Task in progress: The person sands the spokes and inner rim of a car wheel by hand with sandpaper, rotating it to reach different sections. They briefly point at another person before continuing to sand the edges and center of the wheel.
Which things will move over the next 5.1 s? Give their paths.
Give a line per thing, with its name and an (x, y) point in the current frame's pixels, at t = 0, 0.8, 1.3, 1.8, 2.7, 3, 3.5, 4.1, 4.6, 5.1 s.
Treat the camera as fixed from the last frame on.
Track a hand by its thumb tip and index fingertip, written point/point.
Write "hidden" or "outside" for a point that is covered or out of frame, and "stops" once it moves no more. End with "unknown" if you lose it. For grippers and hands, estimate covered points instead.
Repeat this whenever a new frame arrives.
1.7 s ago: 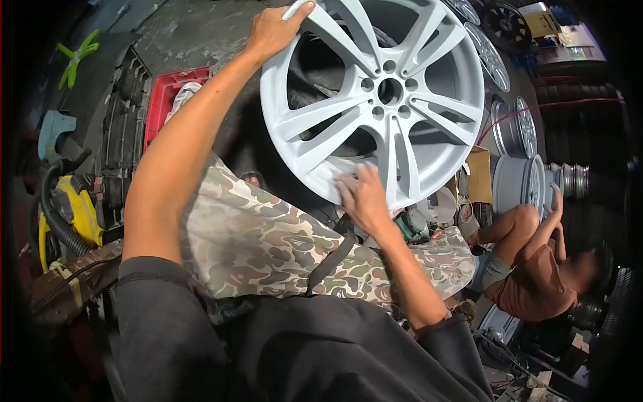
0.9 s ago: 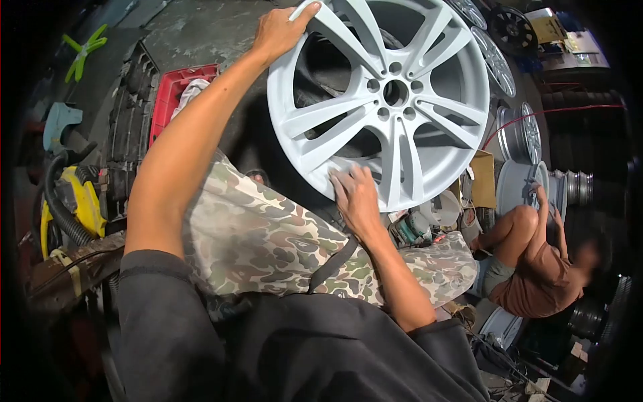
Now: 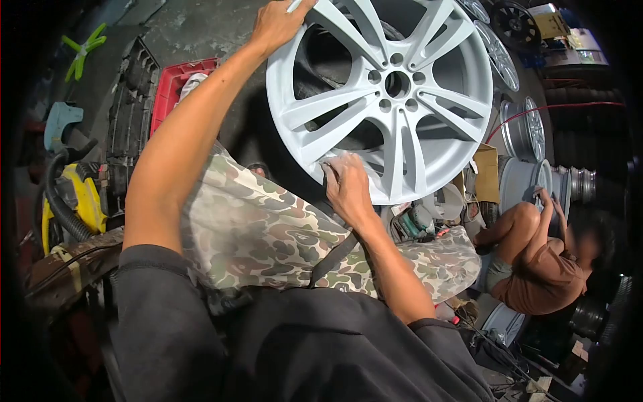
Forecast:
small piece of sandpaper: (331, 162) (338, 183) (316, 170) (338, 189) (374, 201) (361, 201) (368, 205) (326, 181) (313, 173) (418, 188)
left hand: (307, 4)/(301, 7) (314, 5)/(304, 8) (306, 3)/(302, 5) (302, 9)/(304, 3) outside/(298, 10) outside/(295, 12) outside/(294, 9) outside/(295, 9) outside/(288, 11) (344, 194)/(351, 168)
right hand: (334, 174)/(329, 166) (337, 197)/(332, 179) (326, 196)/(313, 171) (348, 212)/(335, 187) (379, 222)/(369, 198) (371, 222)/(356, 201) (376, 225)/(361, 210) (341, 204)/(323, 183) (330, 202)/(310, 180) (421, 202)/(422, 188)

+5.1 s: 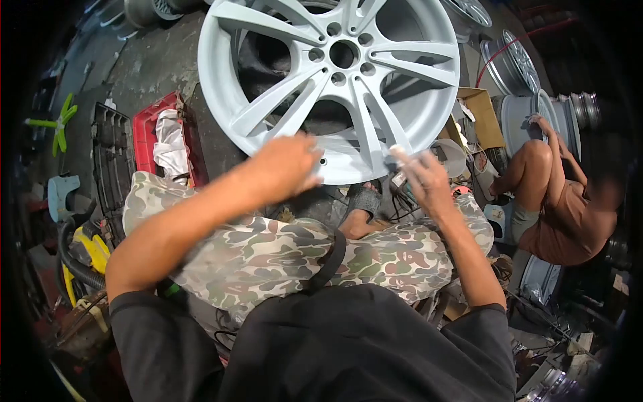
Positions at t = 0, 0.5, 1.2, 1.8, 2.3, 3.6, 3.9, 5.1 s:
small piece of sandpaper: (397, 154) (373, 174) (407, 175) (395, 169) (399, 175) (290, 172) (280, 169) (281, 163)
left hand: (314, 182)/(316, 155) (300, 198)/(309, 164) (366, 197)/(358, 164) (318, 202)/(313, 168) (248, 20)/(239, 20) (291, 104)/(279, 76) (282, 68)/(268, 52) (263, 55)/(249, 46)
right hand: (404, 168)/(401, 153) (374, 188)/(369, 171) (413, 178)/(409, 170) (401, 175)/(399, 163) (394, 179)/(399, 172) (296, 186)/(286, 171) (293, 185)/(278, 167) (285, 173)/(278, 160)

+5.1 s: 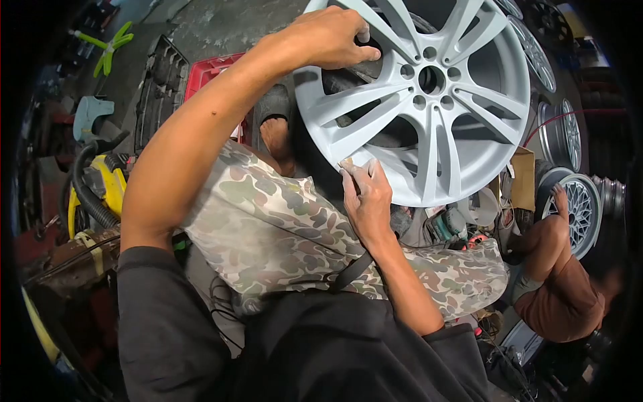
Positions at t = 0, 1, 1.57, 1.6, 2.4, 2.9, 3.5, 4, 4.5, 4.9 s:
small piece of sandpaper: (348, 164) (344, 168) (369, 153) (368, 153) (363, 160) (368, 180) (360, 170) (402, 172) (379, 160) (369, 151)
left hand: (373, 55)/(356, 39) (365, 63)/(342, 52) (359, 69)/(339, 56) (359, 69)/(339, 55) (359, 86)/(341, 71) (366, 91)/(348, 80) (363, 96)/(345, 84) (356, 94)/(337, 84) stops
right hand: (347, 175)/(346, 160) (340, 182)/(346, 164) (364, 157)/(363, 155) (365, 156)/(364, 154) (361, 171)/(356, 163) (373, 196)/(365, 180) (364, 196)/(359, 172) (397, 186)/(395, 184) (378, 170)/(378, 168) (369, 158)/(369, 160)

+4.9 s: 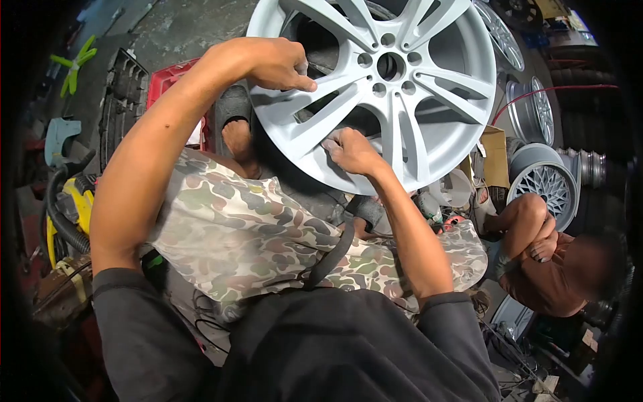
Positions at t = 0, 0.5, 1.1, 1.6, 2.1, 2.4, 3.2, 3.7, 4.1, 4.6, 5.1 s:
small piece of sandpaper: (331, 144) (350, 173) (351, 165) (346, 160) (366, 181) (363, 178) (364, 168) (328, 153) (380, 169) (382, 181) (362, 161)
left hand: (310, 90)/(293, 80) (311, 89)/(293, 81) (311, 86)/(292, 77) (310, 87)/(291, 79) (313, 93)/(292, 81) (323, 92)/(303, 81) (312, 93)/(293, 82) (336, 116)/(320, 103) (317, 203)/(329, 170) (300, 191)/(318, 166) (338, 145)/(329, 128)
right hand: (331, 151)/(331, 153) (356, 183)/(350, 174) (347, 168)/(350, 173) (346, 168)/(347, 169) (372, 196)/(365, 182) (366, 187)/(359, 177) (364, 182)/(360, 173) (326, 167)/(325, 160) (382, 188)/(383, 182) (387, 193)/(388, 190) (360, 172)/(364, 170)

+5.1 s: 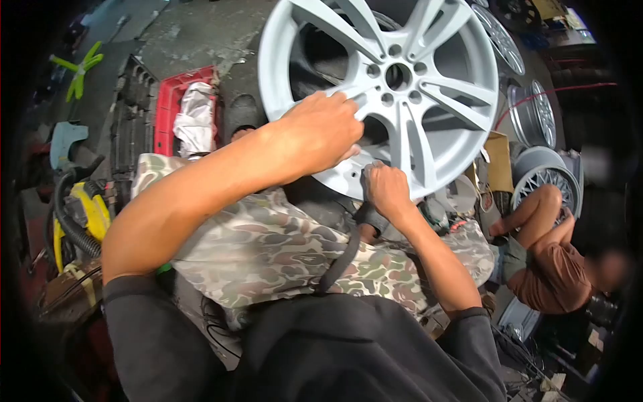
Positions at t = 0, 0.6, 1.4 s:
left hand: (349, 153)/(340, 137) (435, 177)/(439, 168) (381, 151)/(372, 134)
right hand: (368, 180)/(372, 177) (373, 178)/(376, 165) (313, 195)/(312, 193)

